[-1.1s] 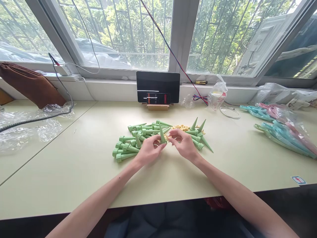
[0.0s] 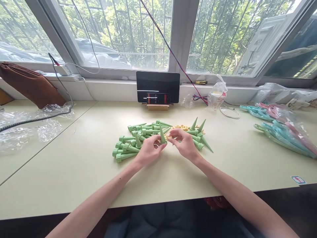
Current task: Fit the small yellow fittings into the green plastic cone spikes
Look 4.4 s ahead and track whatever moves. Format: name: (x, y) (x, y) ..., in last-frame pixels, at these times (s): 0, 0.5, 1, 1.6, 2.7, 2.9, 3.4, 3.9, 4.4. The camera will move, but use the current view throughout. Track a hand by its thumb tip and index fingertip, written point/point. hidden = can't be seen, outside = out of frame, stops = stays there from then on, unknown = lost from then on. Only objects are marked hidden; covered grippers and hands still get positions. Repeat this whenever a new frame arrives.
right hand: (168, 138)/(169, 135) (168, 138)/(169, 135) (168, 137)/(169, 137) (168, 139)/(167, 139) (167, 138)/(172, 148) (168, 137)/(169, 138) (168, 138)/(168, 137) (169, 135)/(169, 140) (167, 139)/(167, 139)

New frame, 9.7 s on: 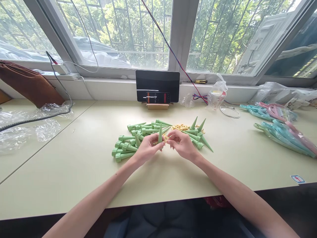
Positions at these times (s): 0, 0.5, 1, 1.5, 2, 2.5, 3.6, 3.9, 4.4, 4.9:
green plastic cone spike: (160, 136) (160, 136) (160, 136) (161, 136) (162, 136) (162, 138) (163, 137) (164, 137) (165, 138) (166, 142)
small yellow fitting: (165, 139) (165, 139) (165, 139) (166, 139) (166, 139) (167, 140) (170, 135) (171, 131) (173, 131) (167, 136)
left hand: (168, 142)/(167, 142) (167, 143)/(167, 143) (168, 143)/(167, 142) (167, 143)/(167, 142) (167, 143)/(167, 142) (167, 143)/(167, 142) (168, 144)/(168, 137) (168, 144)/(170, 135) (168, 145)/(171, 136) (168, 148)/(170, 143)
right hand: (168, 141)/(169, 139) (168, 141)/(169, 139) (167, 141)/(169, 140) (168, 140)/(169, 140) (167, 140)/(170, 140) (167, 139)/(170, 140) (169, 135)/(171, 137) (171, 132)/(172, 137) (173, 130)/(182, 140) (168, 137)/(171, 140)

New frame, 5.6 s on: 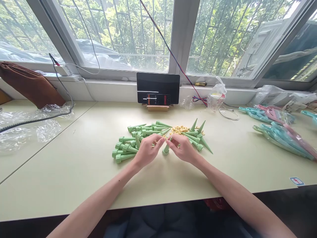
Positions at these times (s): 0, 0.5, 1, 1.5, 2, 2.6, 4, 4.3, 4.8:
green plastic cone spike: (167, 147) (166, 147) (170, 145) (177, 140) (174, 143) (176, 131) (188, 127) stops
left hand: (165, 139)/(165, 143) (164, 138)/(164, 145) (164, 139)/(164, 145) (165, 140)/(165, 144) (164, 141)/(165, 142) (164, 144)/(165, 145) stops
right hand: (167, 141)/(169, 146) (166, 145)/(167, 150) (170, 140)/(176, 147) (178, 131)/(188, 142) (172, 137)/(182, 144) (180, 131)/(178, 132) (189, 122)/(188, 127) (188, 122)/(189, 126) (185, 124)/(185, 126)

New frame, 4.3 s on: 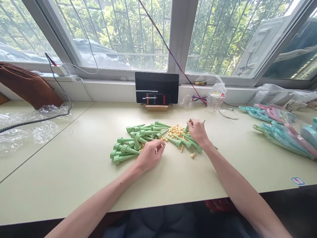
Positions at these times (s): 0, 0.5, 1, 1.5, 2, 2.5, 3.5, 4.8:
green plastic cone spike: (175, 141) (175, 141) (175, 141) (174, 141) (173, 141) (171, 138) (162, 137) (161, 138)
left hand: (163, 147)/(166, 149) (163, 146)/(166, 149) (163, 146)/(165, 149) (164, 146)/(166, 150) (164, 147)/(166, 150) (165, 146)/(166, 149) (163, 138)/(163, 144) (166, 141)/(165, 145)
right hand: (187, 122)/(188, 126) (185, 124)/(185, 126) (173, 136)/(177, 139) (172, 143)/(172, 140) (173, 142)/(172, 141) (172, 139)/(172, 136) (166, 146)/(163, 136) (164, 149)/(162, 137)

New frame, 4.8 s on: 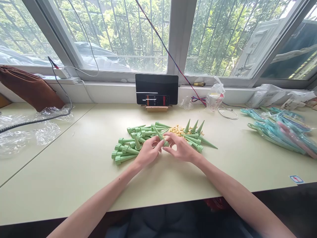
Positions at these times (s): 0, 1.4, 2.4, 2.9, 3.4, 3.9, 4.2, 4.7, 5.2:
green plastic cone spike: (161, 138) (153, 132) (159, 135) (162, 136) stops
left hand: (166, 141)/(165, 145) (160, 135)/(155, 136) (164, 140)/(161, 140) (166, 142)/(163, 142) (165, 143)/(164, 143) (165, 142)/(163, 141) (166, 142)/(165, 142) (167, 142)/(165, 139) (167, 142)/(164, 138)
right hand: (164, 149)/(162, 137) (173, 142)/(168, 135) (175, 143)/(168, 138) (172, 143)/(167, 140) (172, 138)/(167, 139) stops

